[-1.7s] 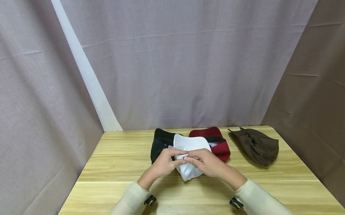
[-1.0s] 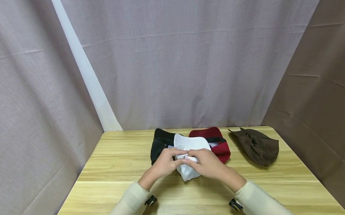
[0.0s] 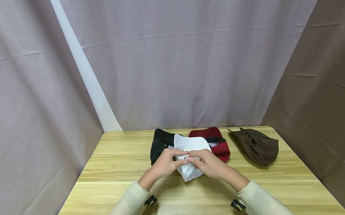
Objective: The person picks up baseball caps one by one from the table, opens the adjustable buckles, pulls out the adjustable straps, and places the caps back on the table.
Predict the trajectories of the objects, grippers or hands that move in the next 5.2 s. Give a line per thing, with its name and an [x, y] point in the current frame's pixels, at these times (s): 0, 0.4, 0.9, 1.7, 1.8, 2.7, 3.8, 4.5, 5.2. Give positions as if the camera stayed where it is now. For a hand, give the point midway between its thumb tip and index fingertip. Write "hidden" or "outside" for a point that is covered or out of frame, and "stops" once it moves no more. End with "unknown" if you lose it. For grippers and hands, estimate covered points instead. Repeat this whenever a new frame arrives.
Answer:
right hand: [194, 162] [195, 161] [196, 161] [190, 158] [189, 156] [194, 152] stops

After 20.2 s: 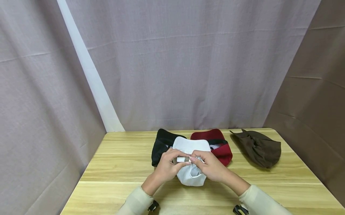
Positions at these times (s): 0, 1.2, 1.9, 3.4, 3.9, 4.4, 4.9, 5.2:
left hand: [196, 160] [194, 159] [195, 159] [194, 159] [194, 158] [193, 159] [185, 160] [181, 154]

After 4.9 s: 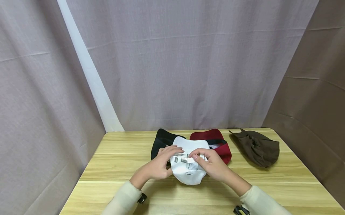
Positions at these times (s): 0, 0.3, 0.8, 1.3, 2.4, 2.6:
white baseball cap: [190, 161] [191, 161] [191, 159] [191, 157] [151, 138] hidden
left hand: [185, 159] [180, 154] [180, 155] [178, 145] [145, 135] unknown
right hand: [196, 156] [198, 155] [202, 151] [207, 142] [213, 136] unknown

